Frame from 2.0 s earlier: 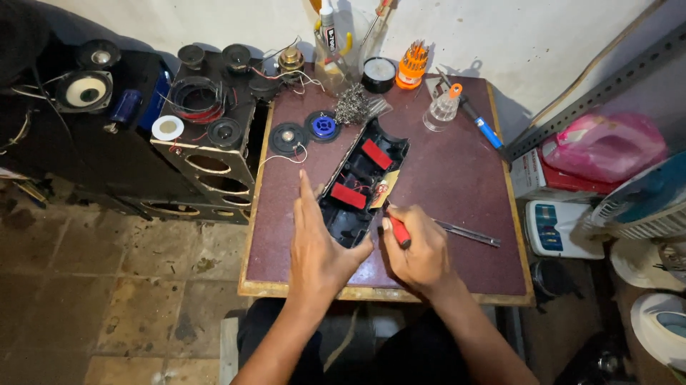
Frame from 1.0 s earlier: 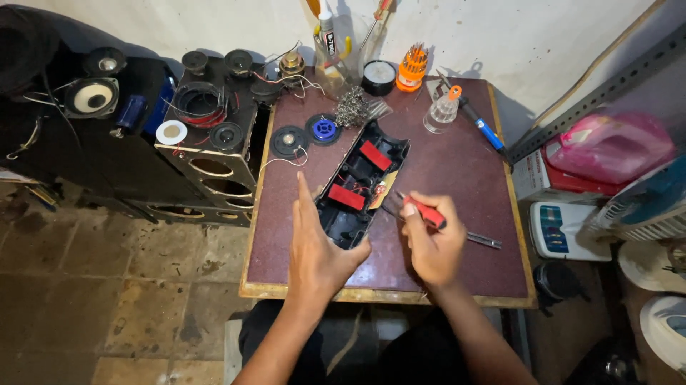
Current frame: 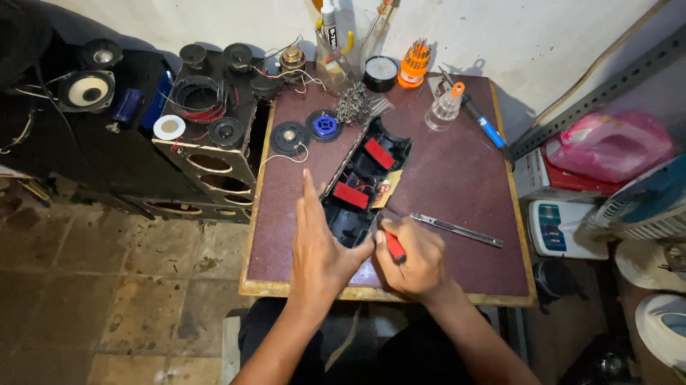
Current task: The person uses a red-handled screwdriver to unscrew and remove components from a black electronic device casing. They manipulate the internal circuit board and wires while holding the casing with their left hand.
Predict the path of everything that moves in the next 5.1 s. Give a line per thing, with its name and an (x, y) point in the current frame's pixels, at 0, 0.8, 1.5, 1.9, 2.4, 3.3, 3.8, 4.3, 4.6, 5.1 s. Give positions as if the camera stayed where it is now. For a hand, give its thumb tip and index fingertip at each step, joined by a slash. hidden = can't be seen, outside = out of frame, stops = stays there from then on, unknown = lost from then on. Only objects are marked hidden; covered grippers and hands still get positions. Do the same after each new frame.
red-handled screwdriver: (392, 244) (417, 232) (432, 226) (418, 215) (412, 214) (396, 232) (405, 224) (392, 249) (433, 230) (445, 218)
left hand: (367, 241)/(303, 172) (367, 244)/(302, 171) (373, 239)/(303, 168) (365, 233)/(293, 170) (367, 235)/(295, 170) (367, 236)/(314, 176) stops
right hand: (378, 238)/(383, 230) (398, 229)/(397, 223) (418, 219)/(414, 217) (406, 210)/(403, 196) (398, 209)/(398, 197) (386, 222)/(388, 213) (392, 218)/(394, 206) (381, 242)/(379, 233) (420, 231)/(412, 221) (440, 212)/(431, 208)

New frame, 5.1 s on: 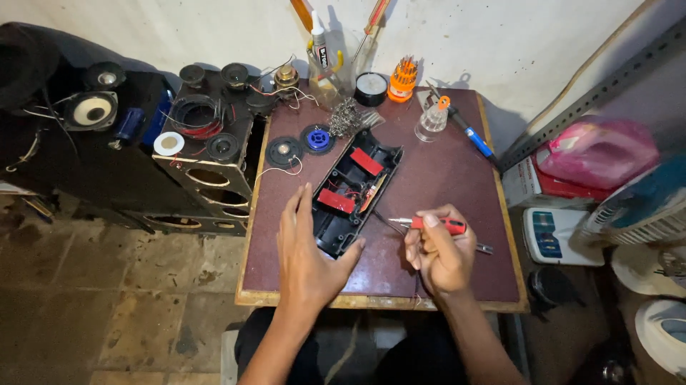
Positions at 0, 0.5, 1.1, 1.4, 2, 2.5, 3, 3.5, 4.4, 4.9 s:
red-handled screwdriver: (432, 225) (431, 231) (450, 220) (447, 225) (440, 216) (430, 200) (424, 186) (421, 187) (400, 218) (396, 242)
left hand: (358, 248)/(309, 184) (376, 240)/(395, 220) (406, 264)/(398, 252) (404, 241)/(415, 228) (353, 231)/(293, 185) (363, 251)/(312, 181) (363, 248)/(320, 186) (364, 248)/(321, 185) (362, 248)/(314, 182) (361, 247)/(312, 180)
right hand: (427, 219)/(419, 216) (424, 226)/(418, 230) (453, 213)/(443, 221) (448, 214)/(436, 226) (437, 213)/(422, 205) (416, 199)/(415, 185) (410, 185)/(410, 169) (409, 185)/(407, 169) (389, 211)/(390, 202) (382, 235)/(377, 225)

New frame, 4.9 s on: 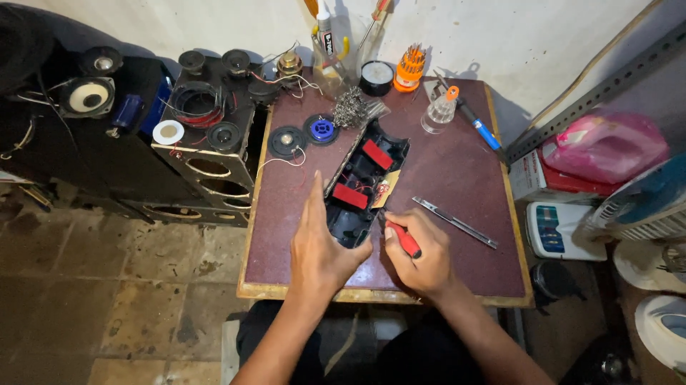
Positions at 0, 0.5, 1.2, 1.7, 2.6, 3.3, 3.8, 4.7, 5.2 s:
red-handled screwdriver: (402, 236) (409, 244) (417, 209) (406, 231) (397, 236) (414, 215) (401, 229) (409, 240) (409, 237)
right hand: (388, 229)/(383, 219) (391, 235)/(385, 228) (406, 203)/(403, 190) (391, 221)/(387, 214) (386, 225)/(385, 218) (403, 207)/(401, 197) (388, 219)/(388, 211) (390, 236)/(383, 233) (392, 234)/(384, 228)

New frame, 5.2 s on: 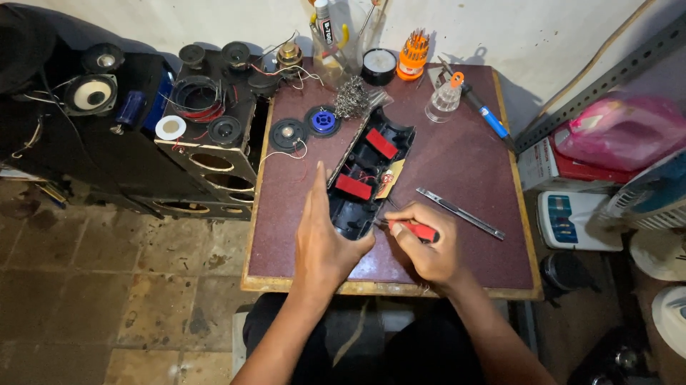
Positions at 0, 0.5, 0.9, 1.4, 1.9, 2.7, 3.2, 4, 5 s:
black plastic speaker casing with red pads and circuit board: (368, 172) (367, 173) (366, 174) (369, 173) (369, 173) (367, 179) (346, 134) (371, 122) (365, 124)
red-handled screwdriver: (412, 229) (423, 224) (438, 210) (432, 234) (439, 230) (446, 136) (454, 180) (417, 203) (410, 193)
left hand: (369, 234)/(320, 162) (370, 235)/(320, 162) (368, 241)/(317, 159) (395, 242)/(400, 224) (380, 241)/(380, 244) (357, 238)/(308, 185) (277, 134)/(256, 96) (307, 67)/(324, 50) (308, 65)/(324, 51)
right hand: (395, 226)/(386, 220) (408, 224)/(395, 220) (441, 206)/(426, 203) (426, 229)/(416, 231) (437, 226)/(425, 227) (424, 128)/(417, 133) (423, 167)/(420, 180) (387, 200)/(388, 192) (405, 197)/(397, 185)

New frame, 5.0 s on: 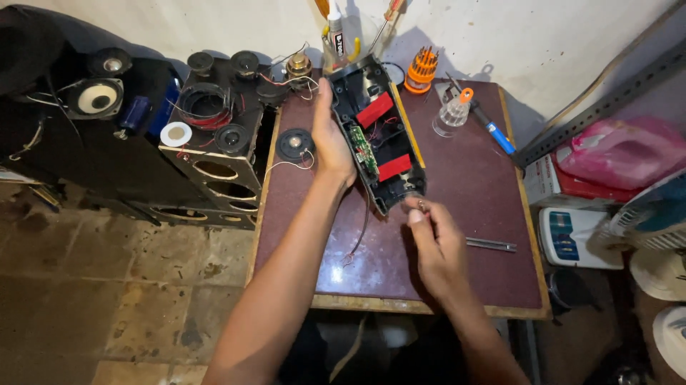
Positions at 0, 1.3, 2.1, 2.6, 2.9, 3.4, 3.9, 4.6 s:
black plastic speaker casing with red pads and circuit board: (376, 137) (390, 132) (386, 133) (387, 132) (381, 129) (376, 135) (368, 138) (369, 138)
red-handled screwdriver: (421, 209) (397, 232) (399, 235) (398, 237) (395, 235) (381, 217) stops
left hand: (321, 77)/(337, 64) (346, 106)/(350, 89) (326, 104)/(336, 89) (333, 106)/(341, 88) (332, 101)/(333, 81) (317, 101)/(320, 85) (305, 101)/(310, 91) (305, 98)/(312, 95)
right hand: (417, 213)/(408, 200) (383, 224)/(389, 220) (385, 227)/(392, 227) (386, 228)/(391, 229) (383, 230)/(391, 231) (382, 226)/(390, 239) (377, 224)/(382, 231) (375, 227)/(379, 224)

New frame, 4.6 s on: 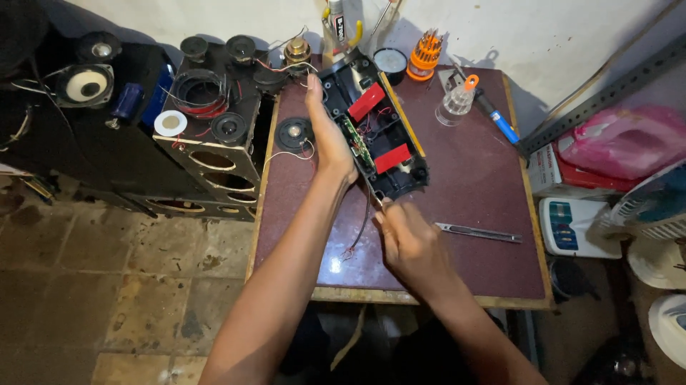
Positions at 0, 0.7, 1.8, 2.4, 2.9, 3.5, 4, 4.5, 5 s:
black plastic speaker casing with red pads and circuit board: (372, 126) (368, 145) (375, 131) (377, 133) (377, 137) (377, 137) (377, 134) stops
red-handled screwdriver: (382, 204) (396, 226) (389, 215) (383, 214) (383, 212) (384, 212) (384, 210) (387, 212) (389, 212)
left hand: (305, 84)/(312, 81) (302, 89)/(334, 79) (303, 88)/(318, 81) (308, 88)/(317, 85) (309, 96)/(312, 87) (308, 99)/(312, 88) (307, 94)/(311, 85) (305, 89)/(319, 80) (302, 95)/(313, 85)
right hand: (379, 218)/(382, 215) (381, 219)/(378, 212) (387, 221)/(384, 214) (384, 220)/(381, 215) (384, 219)/(386, 213) (381, 219)/(393, 219) (380, 219)/(393, 221) (390, 222)/(395, 235) (394, 218)/(395, 227)

